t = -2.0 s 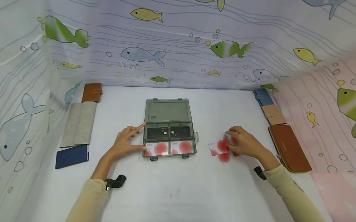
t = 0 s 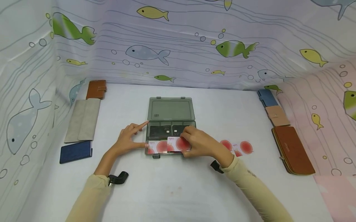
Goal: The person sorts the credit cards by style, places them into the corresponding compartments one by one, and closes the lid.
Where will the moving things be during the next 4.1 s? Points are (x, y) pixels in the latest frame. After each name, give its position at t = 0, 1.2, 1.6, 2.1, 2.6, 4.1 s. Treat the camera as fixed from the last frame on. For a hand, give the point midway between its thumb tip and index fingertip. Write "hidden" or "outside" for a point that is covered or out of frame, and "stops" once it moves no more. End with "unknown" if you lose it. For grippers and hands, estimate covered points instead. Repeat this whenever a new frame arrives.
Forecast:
white card with red circle: (179, 144) (159, 146) stops
white card with red circle: (224, 146) hidden (222, 147) (222, 147) (221, 143) (196, 141)
right hand: (180, 145) (200, 142) (221, 146) (225, 148) (225, 145) (201, 143)

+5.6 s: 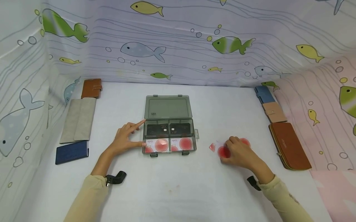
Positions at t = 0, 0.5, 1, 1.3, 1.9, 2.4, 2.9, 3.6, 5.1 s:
white card with red circle: (220, 150) (218, 150) (217, 148) (208, 140) (167, 143) (154, 146) stops
white card with red circle: (244, 143) (244, 143) (244, 143) (244, 143) (244, 143) (244, 143) (244, 143) (240, 145) (187, 143)
right hand: (221, 153) (220, 153) (219, 150) (210, 143) (168, 145) (153, 146) (199, 140) (241, 146) (190, 144)

